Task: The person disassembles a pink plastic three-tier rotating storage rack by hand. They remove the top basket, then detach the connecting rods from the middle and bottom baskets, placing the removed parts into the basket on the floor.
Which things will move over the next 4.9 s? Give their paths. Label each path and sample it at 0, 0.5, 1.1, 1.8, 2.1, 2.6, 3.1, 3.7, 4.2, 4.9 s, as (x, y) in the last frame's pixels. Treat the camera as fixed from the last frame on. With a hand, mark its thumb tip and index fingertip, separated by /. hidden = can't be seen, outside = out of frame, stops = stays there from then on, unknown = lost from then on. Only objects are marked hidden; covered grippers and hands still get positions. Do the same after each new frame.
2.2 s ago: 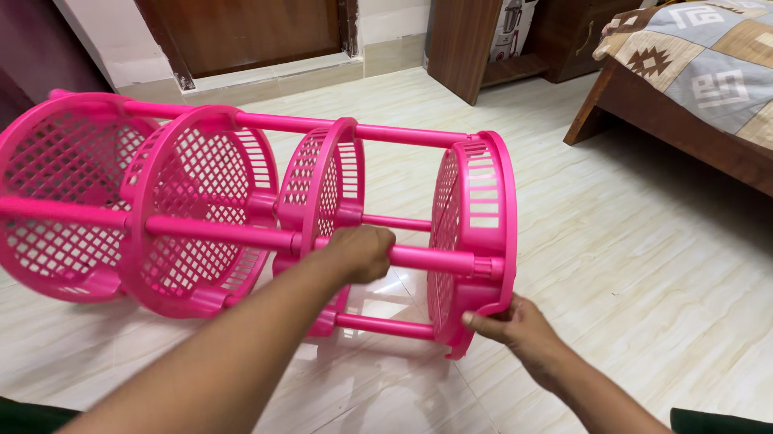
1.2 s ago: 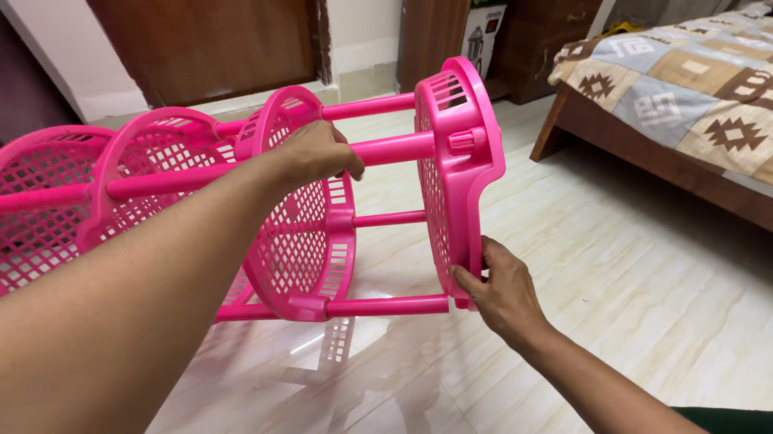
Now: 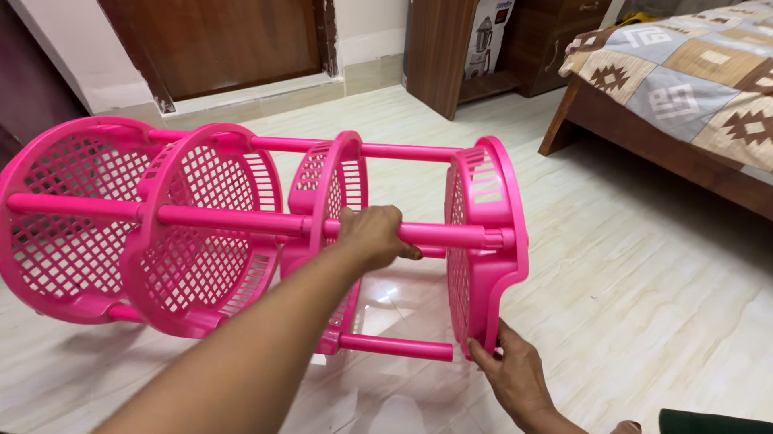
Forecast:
pink plastic tiered rack: (217, 235) (211, 233) (213, 230) (223, 228) (218, 227) (218, 224) (263, 220) (259, 216) (231, 226) (210, 242)
round pink plastic basket: (486, 241) (481, 247) (486, 246) (520, 235) (569, 245) (569, 271) (605, 288) (610, 285) (589, 294) (589, 294)
pink plastic connecting rod: (411, 233) (415, 247) (411, 241) (411, 241) (411, 241) (411, 241) (411, 241) (411, 241) (411, 241) (443, 254)
left hand: (421, 261)/(392, 240) (425, 272)/(399, 255) (349, 170)/(331, 160) (342, 167)/(328, 161) (339, 170)/(323, 161) (343, 170)/(326, 158) (351, 166)/(341, 155) (345, 167)/(330, 148) (350, 170)/(328, 154) (308, 274)/(290, 254)
right hand: (468, 339)/(475, 321) (513, 290)/(505, 276) (500, 170)/(501, 176) (579, 161)/(568, 163) (618, 172)/(608, 174) (574, 287)/(569, 271) (578, 349)/(571, 339) (614, 365)/(609, 355) (505, 206)/(489, 222) (453, 258)/(460, 267)

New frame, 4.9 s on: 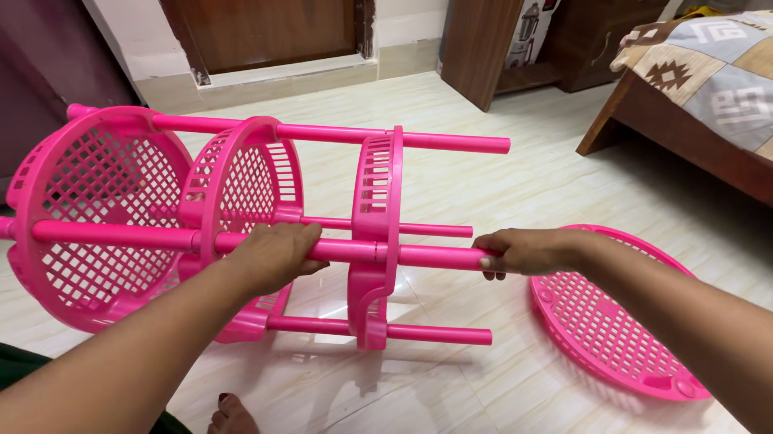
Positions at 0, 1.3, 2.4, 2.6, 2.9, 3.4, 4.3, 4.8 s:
pink plastic connecting rod: (465, 258) (471, 249) (471, 247) (474, 249) (471, 248) (471, 246) stops
left hand: (325, 268)/(308, 246) (385, 296)/(366, 180) (387, 290)/(370, 176) (387, 290)/(376, 177) (381, 291)/(370, 179) stops
right hand: (475, 264)/(482, 273) (459, 245)/(466, 266) (451, 246)/(460, 267) (456, 248)/(464, 267) (455, 256)/(466, 248) (460, 251)/(464, 268) (465, 242)/(467, 261) (465, 254)/(472, 248)

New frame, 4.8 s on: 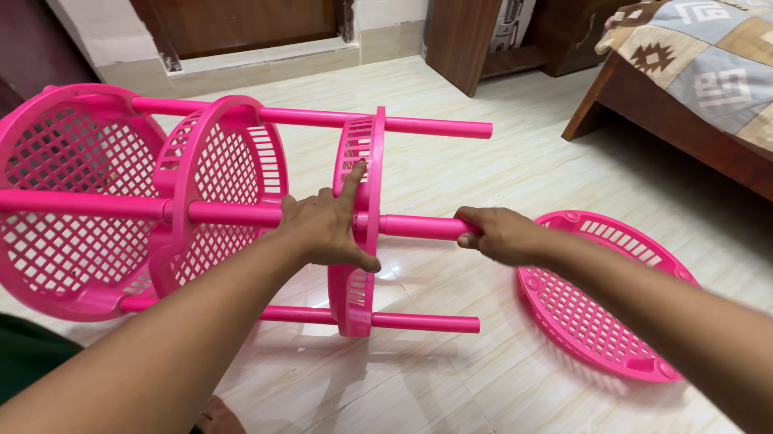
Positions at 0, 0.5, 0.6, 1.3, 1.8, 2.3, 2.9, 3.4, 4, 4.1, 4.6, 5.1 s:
pink plastic tiered rack: (215, 215) (209, 215) (209, 216) (215, 213) (228, 215) (232, 216) (223, 216) (212, 219) (201, 234) (200, 227) (212, 227) (207, 232)
pink plastic connecting rod: (459, 229) (460, 227) (459, 228) (496, 210) (575, 289) (572, 316) (563, 305) (630, 333) stops
pink plastic connecting rod: (438, 127) (438, 127) (438, 127) (438, 127) (438, 127) (438, 127) (438, 127) (438, 127) (459, 142) (461, 143) (472, 160) (481, 185)
left hand: (373, 275)/(356, 163) (372, 277)/(354, 164) (372, 275)/(354, 164) (374, 275)/(354, 164) (371, 279)/(351, 163) (373, 280)/(353, 166) (372, 282)/(353, 168) (386, 309)/(366, 191) (326, 333)/(373, 293) (335, 329)/(373, 288) (319, 362)/(356, 299) (358, 222)/(334, 202)
right hand: (455, 241)/(462, 235) (456, 244)/(459, 214) (457, 244)/(461, 216) (502, 239)/(518, 221) (578, 313)/(587, 290) (572, 333)/(587, 319) (568, 342)/(572, 322) (492, 205)/(514, 170) (458, 153)/(463, 143) (460, 154)/(464, 145) (469, 171)/(470, 157) (475, 199)/(478, 177)

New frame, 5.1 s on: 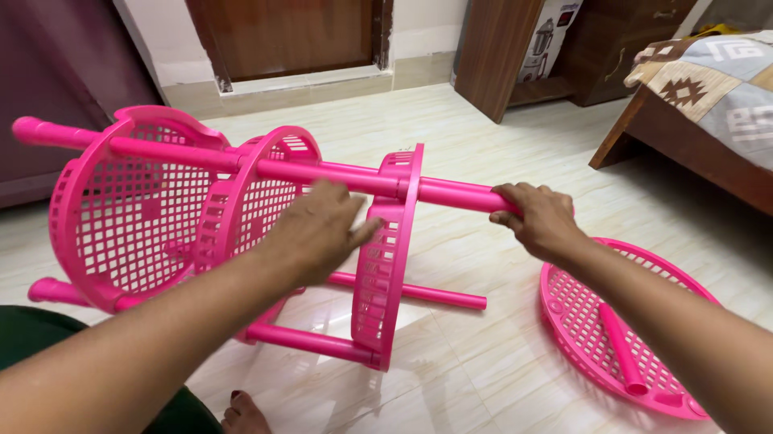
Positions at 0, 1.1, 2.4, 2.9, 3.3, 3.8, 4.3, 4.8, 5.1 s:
left hand: (377, 228)/(356, 210) (410, 254)/(369, 171) (408, 254)/(368, 169) (409, 255)/(369, 169) (410, 254)/(365, 171) (405, 255)/(365, 170) stops
right hand: (489, 216)/(494, 195) (499, 213)/(505, 211) (513, 212)/(511, 221) (518, 202)/(514, 221) (517, 215)/(516, 205) (523, 208)/(522, 223) (522, 224)/(521, 206) (519, 216)/(526, 226) (512, 222)/(519, 211)

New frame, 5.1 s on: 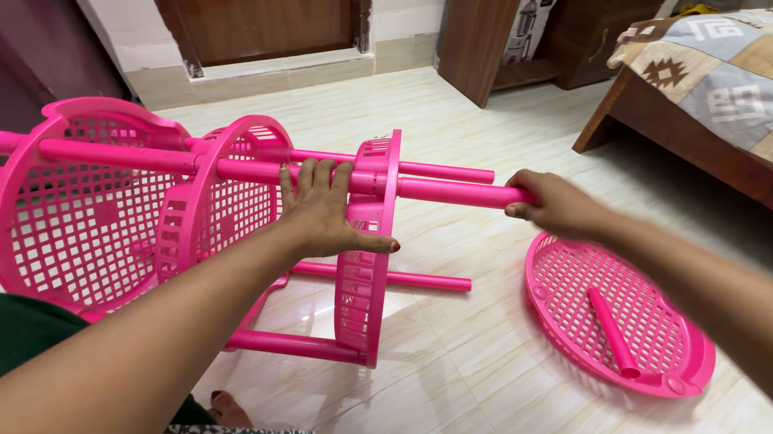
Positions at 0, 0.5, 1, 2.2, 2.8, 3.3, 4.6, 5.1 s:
pink plastic connecting rod: (475, 195) (477, 195) (503, 200) (497, 190) (500, 192) (499, 197) (499, 193) (505, 193)
right hand: (501, 210)/(509, 198) (513, 200)/(517, 204) (511, 202)/(514, 208) (513, 213)/(517, 192) (506, 206)/(503, 208) (498, 211)/(500, 211) (510, 223)/(508, 192) (493, 203)/(491, 210)

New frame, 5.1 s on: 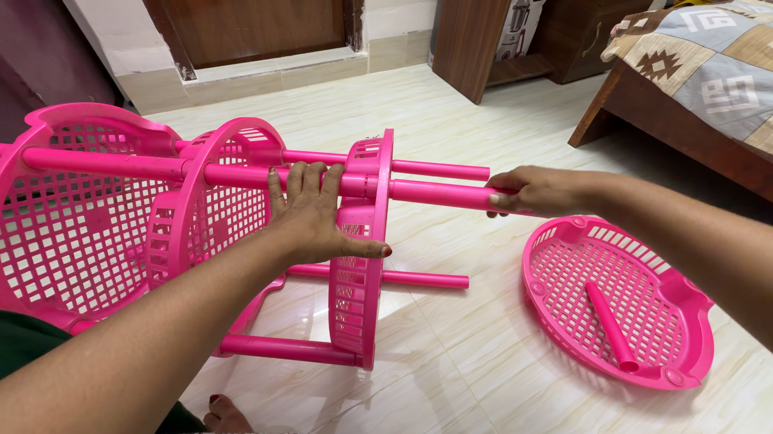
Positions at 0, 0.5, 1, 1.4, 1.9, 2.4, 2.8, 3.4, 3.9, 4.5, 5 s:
pink plastic tiered rack: (205, 229) (207, 230) (207, 229) (214, 225) (216, 222) (229, 217) (236, 221) (251, 220) (209, 245) (225, 206) (240, 226)
pink plastic connecting rod: (469, 197) (473, 195) (477, 194) (492, 192) (495, 192) (556, 238) (593, 303) (614, 307) stops
left hand: (384, 254)/(339, 168) (384, 257)/(337, 168) (383, 256)/(339, 167) (383, 258)/(337, 168) (381, 261)/(334, 170) (382, 263)/(336, 171) (385, 262)/(337, 171) (359, 259)/(335, 199) (234, 166)/(214, 132) (228, 177)/(201, 170) (246, 199)/(209, 181)
right hand: (484, 203)/(483, 209) (488, 222)/(493, 190) (490, 208)/(490, 195) (501, 220)/(502, 197) (504, 238)/(508, 218) (559, 276)/(570, 274) (599, 335)/(611, 334) (551, 274)/(564, 247) (464, 179)/(466, 173) (479, 161)/(484, 144) (499, 179)/(499, 172)

